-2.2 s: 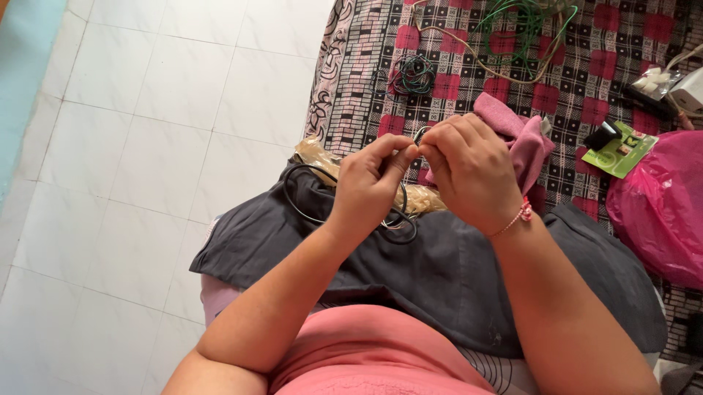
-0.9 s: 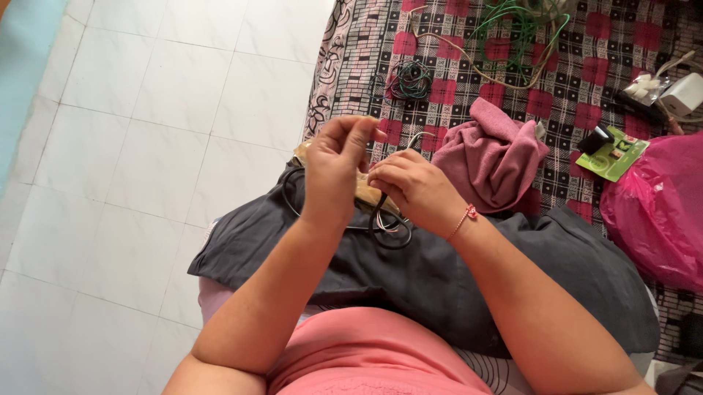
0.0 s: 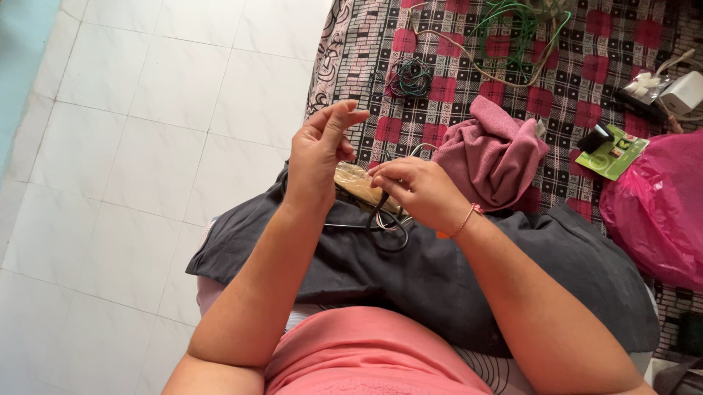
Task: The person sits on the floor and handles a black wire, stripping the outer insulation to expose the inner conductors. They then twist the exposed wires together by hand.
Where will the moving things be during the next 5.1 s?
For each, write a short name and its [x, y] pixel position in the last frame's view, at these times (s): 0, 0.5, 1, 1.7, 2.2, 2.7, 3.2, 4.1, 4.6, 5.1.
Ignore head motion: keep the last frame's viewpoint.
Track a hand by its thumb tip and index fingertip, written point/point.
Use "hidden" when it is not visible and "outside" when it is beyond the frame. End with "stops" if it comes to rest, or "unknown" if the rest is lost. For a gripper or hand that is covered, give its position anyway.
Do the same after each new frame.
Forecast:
left hand: [339, 109]/[353, 105] [391, 168]/[391, 155] [388, 163]/[389, 157] [384, 154]/[387, 150] [382, 150]/[385, 147] [381, 150]/[384, 146] [380, 148]/[382, 145] [373, 141]/[374, 137] [371, 139]/[370, 133] [369, 135]/[366, 131]
right hand: [379, 181]/[375, 180] [392, 169]/[388, 162] [390, 171]/[388, 163] [389, 172]/[385, 167] [385, 172]/[382, 171] [384, 173]/[381, 170] [384, 175]/[380, 171] [381, 176]/[378, 176] stops

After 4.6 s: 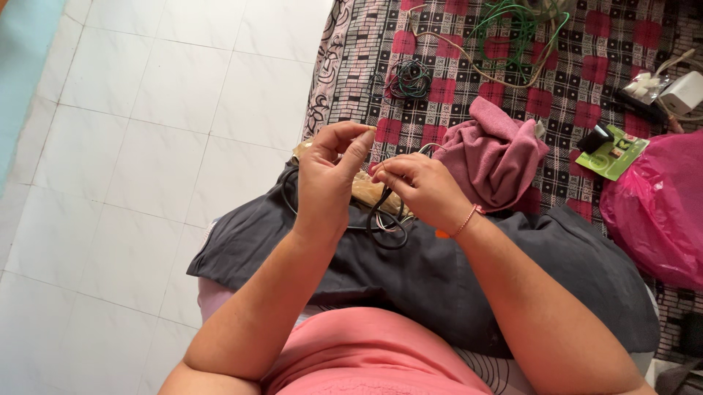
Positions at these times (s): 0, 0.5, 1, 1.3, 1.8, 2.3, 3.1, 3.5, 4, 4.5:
black electrical cable with exposed inner wires: [375, 208] [376, 209] [376, 210] [376, 211] [373, 207] [378, 207] [386, 205] [384, 200] [378, 197] [350, 186]
left hand: [369, 138]/[367, 133] [367, 134]/[363, 131] [370, 135]/[366, 133] [371, 137]/[366, 134] [331, 140]/[328, 142] [317, 155]/[321, 153] [310, 153]/[314, 151] [352, 175]/[363, 177] [371, 186]/[385, 189] [338, 162]/[356, 165]
right hand: [381, 176]/[376, 176] [380, 177]/[377, 178] [381, 179]/[376, 179] [381, 180]/[376, 179] [376, 174]/[375, 171] [372, 174]/[373, 166] [383, 173]/[386, 170] [384, 162]/[385, 149] [397, 146]/[409, 114] [344, 196]/[351, 160]

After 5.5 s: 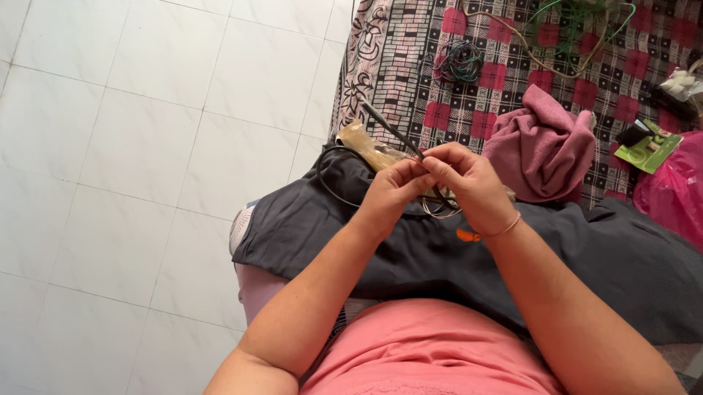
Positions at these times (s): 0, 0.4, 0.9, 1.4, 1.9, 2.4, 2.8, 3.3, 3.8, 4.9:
black electrical cable with exposed inner wires: [436, 190] [441, 191] [422, 199] [421, 200] [418, 200] [405, 189] [408, 191] [411, 198] [413, 201] [415, 205]
left hand: [428, 178]/[433, 175] [429, 176]/[427, 170] [417, 164]/[410, 161] [411, 163]/[408, 161] [406, 165]/[405, 166] [379, 150]/[380, 154] [376, 150]/[380, 150] [376, 154]/[380, 152] [385, 157]/[387, 156] [396, 168]/[400, 169]
right hand: [431, 164]/[423, 159] [436, 162]/[428, 160] [422, 169]/[423, 164] [422, 170]/[424, 165] [412, 174]/[418, 167] [401, 177]/[411, 173] [404, 176]/[411, 174] [409, 173]/[404, 178] [404, 172]/[403, 168] [405, 170]/[408, 159]

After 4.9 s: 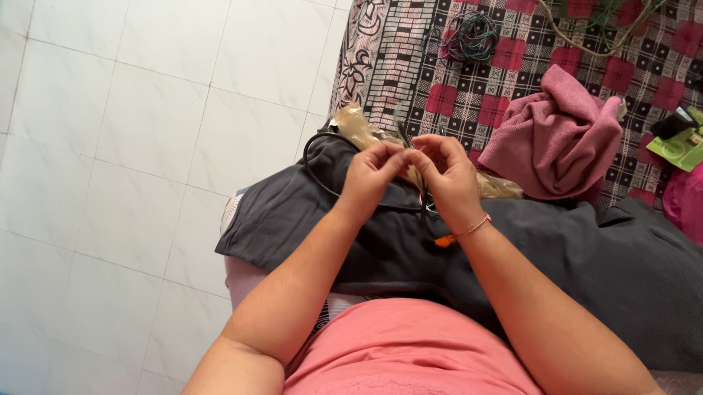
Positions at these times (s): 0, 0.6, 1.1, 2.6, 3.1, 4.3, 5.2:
black electrical cable with exposed inner wires: [423, 193] [424, 192] [418, 194] [412, 192] [406, 192] [408, 189] [427, 191]
left hand: [404, 154]/[409, 154] [413, 166]/[417, 164] [408, 156]/[405, 146] [399, 151]/[402, 152] [401, 154]/[401, 158] [401, 150]/[411, 149] [427, 172]/[427, 175]
right hand: [414, 156]/[418, 145] [423, 151]/[421, 153] [420, 152]/[418, 153] [414, 158]/[407, 157] [416, 154]/[416, 148] [433, 141]/[423, 144] [424, 153]/[426, 149]

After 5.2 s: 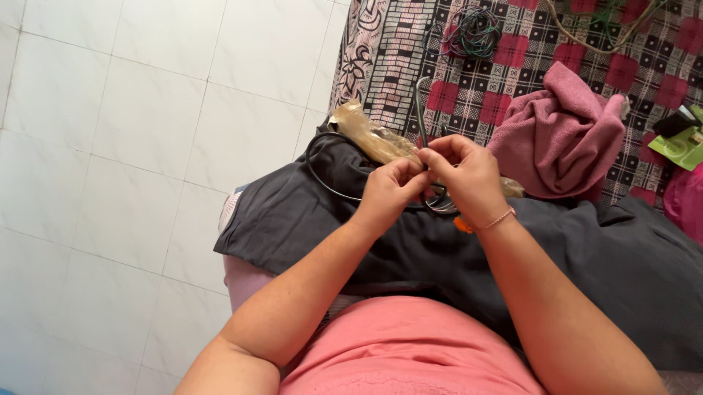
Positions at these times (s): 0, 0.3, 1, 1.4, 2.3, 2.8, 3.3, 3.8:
black electrical cable with exposed inner wires: [429, 192] [441, 188] [494, 181] [508, 177] [526, 199] [536, 202] [533, 205] [524, 182]
left hand: [429, 173]/[430, 176] [435, 169]/[451, 167] [490, 142]/[495, 144] [509, 139]/[509, 141] [529, 171]/[545, 173] [546, 181]/[546, 187] [543, 185]/[547, 195] [523, 166]/[532, 182]
right hand: [427, 153]/[429, 150] [448, 143]/[442, 139] [523, 109]/[501, 103] [515, 125]/[513, 99] [566, 145]/[542, 129] [590, 134]/[578, 124] [587, 134]/[570, 123] [582, 139]/[550, 125]

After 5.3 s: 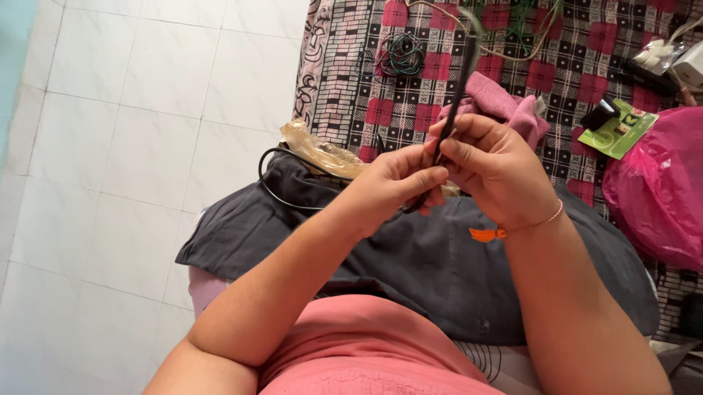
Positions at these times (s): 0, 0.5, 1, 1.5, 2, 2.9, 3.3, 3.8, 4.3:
black electrical cable with exposed inner wires: [423, 197] [422, 186] [423, 189] [421, 190] [431, 193] [419, 186] [436, 185] [438, 185] [432, 182]
left hand: [441, 170]/[447, 172] [433, 131]/[421, 131] [426, 125]/[423, 124] [426, 130]/[423, 134] [425, 138]/[427, 139] [425, 127]/[418, 134] [424, 131]/[423, 135] [427, 132]/[431, 132] [432, 123]/[427, 126]
right hand: [453, 140]/[438, 129] [433, 149]/[438, 122] [440, 145]/[442, 124] [439, 150]/[440, 124] [443, 157]/[440, 126] [441, 142]/[439, 127] [440, 141]/[445, 126] [442, 140]/[448, 124] [438, 146]/[442, 117]

